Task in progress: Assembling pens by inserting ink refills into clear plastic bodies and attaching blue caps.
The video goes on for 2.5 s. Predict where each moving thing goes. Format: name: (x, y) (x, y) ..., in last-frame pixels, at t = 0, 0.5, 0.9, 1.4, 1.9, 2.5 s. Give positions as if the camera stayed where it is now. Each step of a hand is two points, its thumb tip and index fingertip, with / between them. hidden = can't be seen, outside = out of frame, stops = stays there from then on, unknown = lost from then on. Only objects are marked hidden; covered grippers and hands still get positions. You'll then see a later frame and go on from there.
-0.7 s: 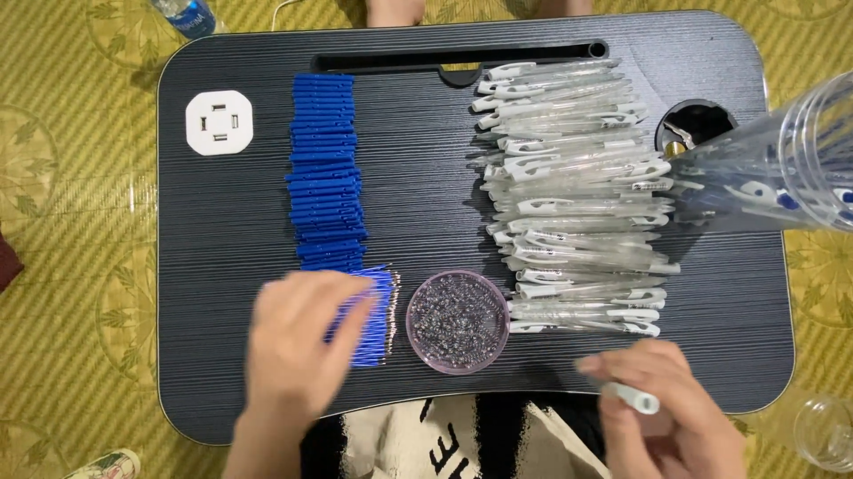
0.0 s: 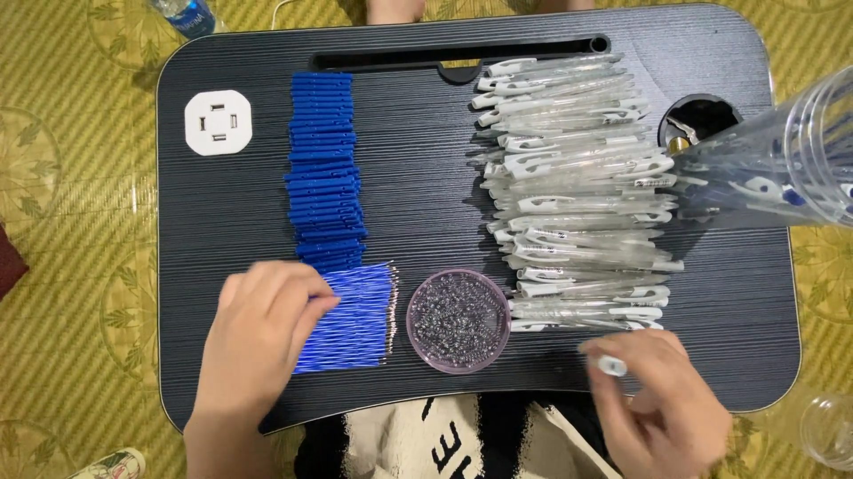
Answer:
clear pen body with white clip: (609, 365) (514, 354) (543, 381) (536, 380) (514, 346) (513, 348)
thin blue ink refill: hidden (464, 355) (531, 385) (524, 384) (500, 344) (496, 348)
blue plastic pen cap: hidden hidden hidden hidden (445, 332) (467, 343)
left hand: (336, 306)/(332, 293) (443, 370)/(443, 363) (349, 283)/(333, 253) (330, 266)/(320, 251) (405, 350)/(422, 329) (425, 369)/(445, 343)
right hand: (585, 364)/(599, 348) (507, 358)/(507, 342) (531, 383)/(538, 362) (528, 382)/(534, 363) (515, 359)/(518, 332) (517, 360)/(514, 335)

